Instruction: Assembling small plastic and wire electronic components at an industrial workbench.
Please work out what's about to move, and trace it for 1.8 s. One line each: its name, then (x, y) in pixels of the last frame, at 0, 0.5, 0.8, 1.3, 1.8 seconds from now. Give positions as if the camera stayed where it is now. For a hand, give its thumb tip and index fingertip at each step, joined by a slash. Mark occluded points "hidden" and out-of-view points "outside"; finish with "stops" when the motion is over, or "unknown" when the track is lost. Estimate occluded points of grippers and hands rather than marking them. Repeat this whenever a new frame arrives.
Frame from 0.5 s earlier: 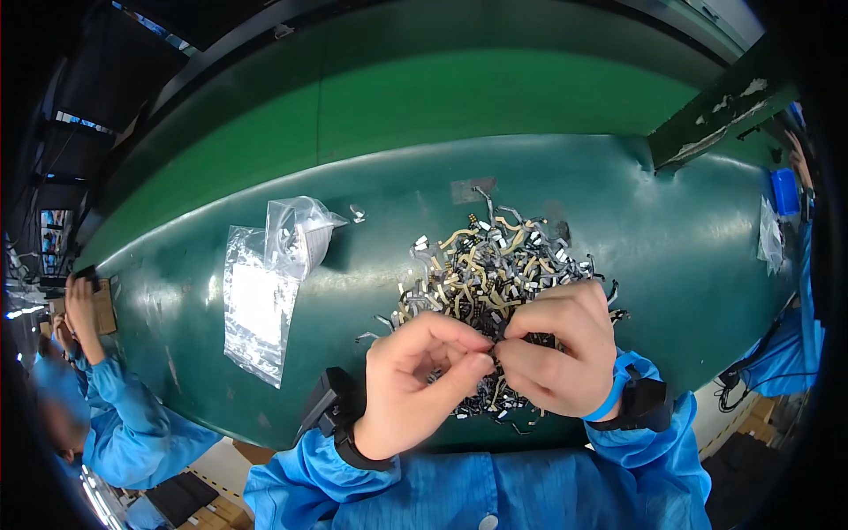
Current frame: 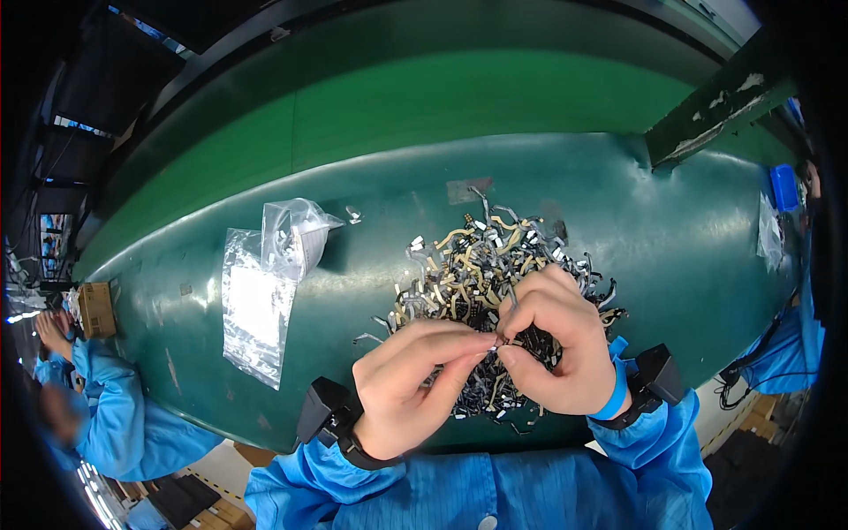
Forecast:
small dark flex cable: (498, 343) (495, 343) (489, 347) (546, 330) (566, 311)
left hand: (475, 351)/(481, 336) (479, 348)/(482, 328) (467, 348)/(470, 332) (267, 254)/(265, 252) (284, 261)/(278, 260)
right hand: (507, 352)/(512, 337) (508, 348)/(513, 343) (503, 350)/(505, 348) (524, 335)/(529, 334) (532, 333)/(547, 331)

